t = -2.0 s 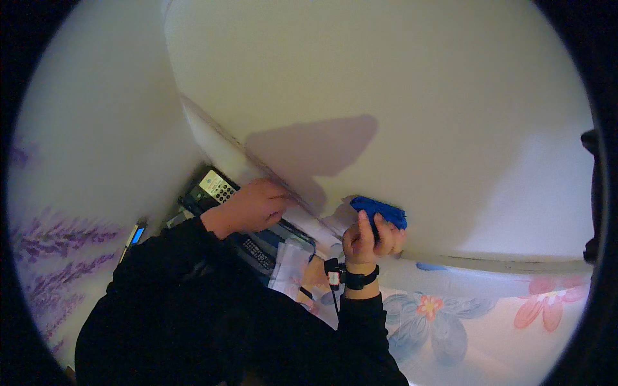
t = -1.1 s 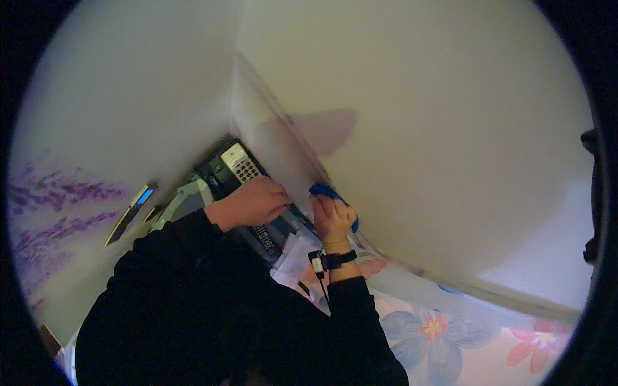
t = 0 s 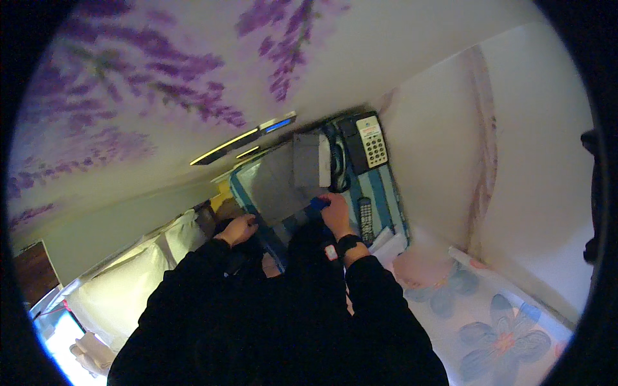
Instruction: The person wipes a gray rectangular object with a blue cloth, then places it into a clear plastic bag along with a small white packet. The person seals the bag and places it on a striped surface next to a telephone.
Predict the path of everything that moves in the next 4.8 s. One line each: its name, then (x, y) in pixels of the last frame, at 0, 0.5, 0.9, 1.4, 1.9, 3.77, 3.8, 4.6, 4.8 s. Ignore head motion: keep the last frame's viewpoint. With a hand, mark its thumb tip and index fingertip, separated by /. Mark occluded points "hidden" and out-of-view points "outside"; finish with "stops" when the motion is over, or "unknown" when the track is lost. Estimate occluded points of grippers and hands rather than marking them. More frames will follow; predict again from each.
blue cloth: (320, 203) (311, 239) (311, 252) (311, 266) (328, 272) (267, 274) (267, 279) (296, 283) (296, 259)
black remote control: (365, 220) (365, 220) (367, 219) (331, 238) (294, 267) (264, 256) (260, 254) (284, 265) (269, 266)
left hand: (256, 227)/(254, 219) (264, 239)/(263, 235) (290, 257)/(290, 254) (296, 264)/(296, 263) (289, 255)/(301, 269) (257, 245)/(273, 255) (253, 241)/(267, 251) (258, 279)/(264, 263) (245, 270)/(250, 255)
right hand: (326, 206)/(322, 198) (318, 245)/(314, 234) (360, 239)/(375, 230) (315, 252)/(324, 248) (321, 276)/(325, 266) (270, 278)/(273, 268) (266, 285)/(268, 275) (303, 255)/(309, 250) (285, 261)/(301, 246)

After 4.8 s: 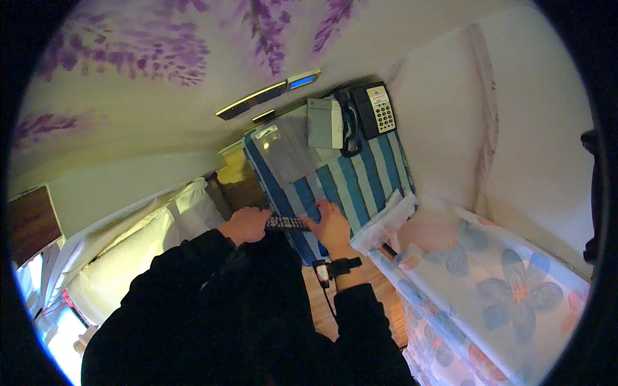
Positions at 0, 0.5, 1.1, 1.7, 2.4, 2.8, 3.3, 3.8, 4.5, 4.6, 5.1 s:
blue cloth: (315, 216) (324, 224) (332, 231) (321, 221) (310, 211) (324, 216) (324, 214) (324, 212) (328, 205) (327, 199) (319, 166)
black remote control: (288, 224) (318, 211) (334, 193) (322, 188) (313, 175) (311, 184) (309, 192) (304, 178) hidden hidden hidden
gray folding case with white stripe: (286, 148) (286, 148) (286, 141) (289, 173) (275, 190) (275, 190) (279, 190) (273, 177) (284, 162) (285, 162) (291, 137)
left hand: (262, 231)/(267, 216) (295, 199)/(290, 182) (286, 175)/(291, 177) (282, 210)/(279, 208) (274, 226)/(272, 224) (273, 226)/(273, 225) (274, 225)/(273, 224) (272, 221)/(272, 218) (295, 214)/(299, 195) (297, 217)/(304, 197) (295, 209)/(305, 196)
right hand: (304, 218)/(320, 203) (314, 229)/(325, 218) (322, 204)/(332, 201) (310, 203)/(321, 199) (298, 183)/(317, 180) (311, 189)/(325, 185) (318, 183)/(313, 173) (327, 187)/(336, 171) (330, 182)/(331, 174) (330, 173)/(332, 167) (327, 144)/(322, 148)

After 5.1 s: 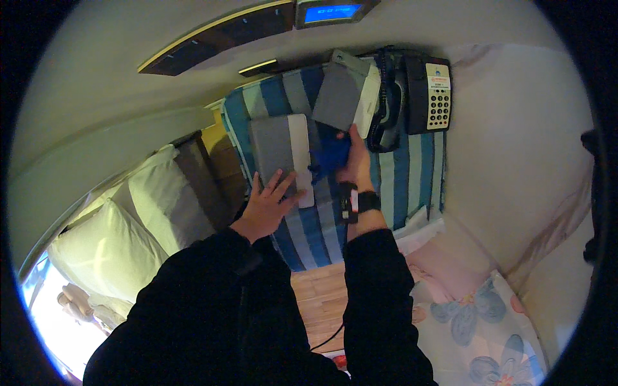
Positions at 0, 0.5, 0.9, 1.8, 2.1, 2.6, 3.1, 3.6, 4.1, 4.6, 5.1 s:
blue cloth: (331, 155) (306, 243) (295, 171) (270, 175) (313, 158) (277, 155) (315, 194) (306, 175) (296, 164) (300, 185) (332, 172)
gray notepad holder with white stripe: (347, 95) (293, 171) (293, 181) (309, 192) (290, 193) (283, 179) (278, 168) (294, 201) (270, 220) (280, 193) (299, 178)
left hand: (286, 208)/(302, 193) (280, 171)/(280, 158) (293, 201)/(295, 176) (284, 219)/(294, 197) (283, 213)/(291, 183) (261, 181)/(275, 174) (250, 168)/(262, 163) (293, 207)/(273, 166) (268, 183)/(290, 183) (291, 197)/(299, 176) (264, 178)/(274, 167)
right hand: (350, 126)/(341, 129) (308, 209)/(307, 207) (299, 184)/(302, 159) (280, 180)/(279, 158) (316, 164)/(319, 146) (284, 172)/(280, 150) (315, 191)/(324, 176) (309, 184)/(297, 171) (285, 188)/(298, 152) (288, 200)/(307, 178) (323, 173)/(338, 167)

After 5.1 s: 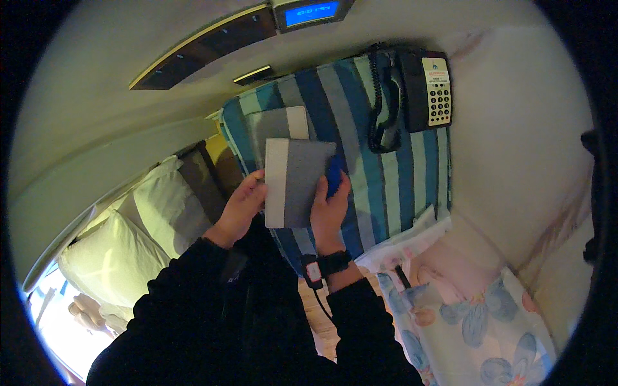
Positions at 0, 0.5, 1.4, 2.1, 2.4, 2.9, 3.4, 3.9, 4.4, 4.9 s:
blue cloth: (333, 176) (313, 151) (363, 145) (394, 231) (381, 233) (372, 229) (305, 269) (342, 318) outside outside
gray notepad holder with white stripe: (298, 183) (278, 161) (321, 132) (330, 130) stops
clear plastic bag with print: (406, 241) (406, 241) (406, 241) (406, 241) (412, 230) (402, 221) (290, 198) (278, 261) (284, 342) outside
left hand: (265, 185)/(275, 173) (260, 179)/(254, 162) (307, 149)/(293, 145) (333, 217)/(338, 212) (325, 227)/(328, 223) (309, 234)/(312, 228) (281, 224)/(281, 207) (224, 302)/(240, 284) outside unknown
right hand: (324, 178)/(340, 170) (314, 167)/(324, 147) (362, 160)/(372, 146) (386, 243)/(404, 229) (372, 239)/(392, 227) (365, 235)/(387, 227) (307, 276)/(310, 258) (349, 326)/(362, 305) outside outside

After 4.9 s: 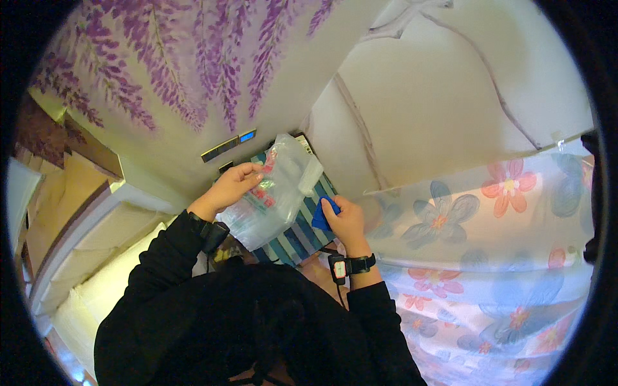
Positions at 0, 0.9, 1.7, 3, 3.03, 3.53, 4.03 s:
blue cloth: (324, 213) (357, 233) (381, 238) (354, 222) (355, 224) (367, 231) (378, 237)
clear plastic bag with print: (271, 192) (324, 203) (322, 200) (321, 208) (321, 208) (311, 210) (307, 197)
left hand: (262, 177)/(267, 174) (314, 213)/(325, 206) (281, 179)/(277, 178) (341, 196)/(336, 189) (339, 193)/(335, 186) (313, 182)/(313, 179) (259, 148)/(247, 135)
right hand: (324, 203)/(330, 202) (353, 201)/(352, 203) (388, 205)/(390, 209) (342, 224)/(345, 220) (343, 225)/(346, 221) (348, 235)/(352, 232) (373, 214)/(372, 211)

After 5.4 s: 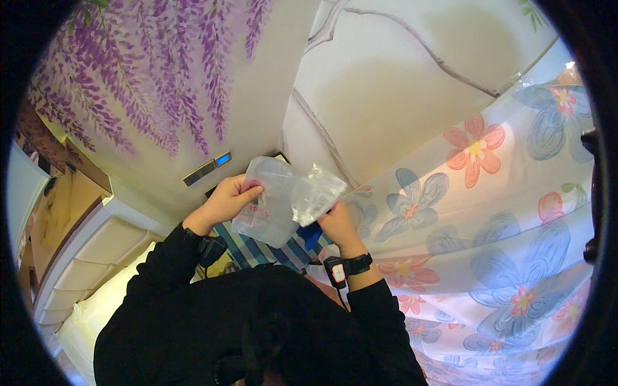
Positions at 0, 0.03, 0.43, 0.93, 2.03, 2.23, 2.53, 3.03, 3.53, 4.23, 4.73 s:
blue cloth: (310, 234) (310, 230) (337, 187) (316, 233) (321, 225) (319, 230) (316, 231) (313, 230) (321, 209) (325, 204) (340, 205)
clear plastic bag with print: (280, 200) (280, 200) (281, 205) (288, 211) (276, 226) (278, 227) (278, 228) (284, 230) (284, 217) (286, 225) (286, 217)
left hand: (260, 191)/(265, 190) (260, 191)/(265, 190) (259, 197)/(260, 193) (288, 199)/(284, 180) (288, 200)/(290, 194) (290, 203)/(290, 198) (290, 204)/(290, 196) (299, 210)/(295, 201) (280, 185)/(280, 173) (286, 199)/(293, 185) (286, 206)/(289, 193)
right hand: (307, 209)/(310, 191) (308, 207)/(313, 188) (324, 199)/(330, 190) (310, 205)/(315, 203) (310, 201)/(314, 201) (311, 199)/(315, 201) (317, 198)/(319, 197) (311, 202)/(314, 195) (303, 205)/(306, 189) (308, 198)/(314, 188) (329, 196)/(331, 188)

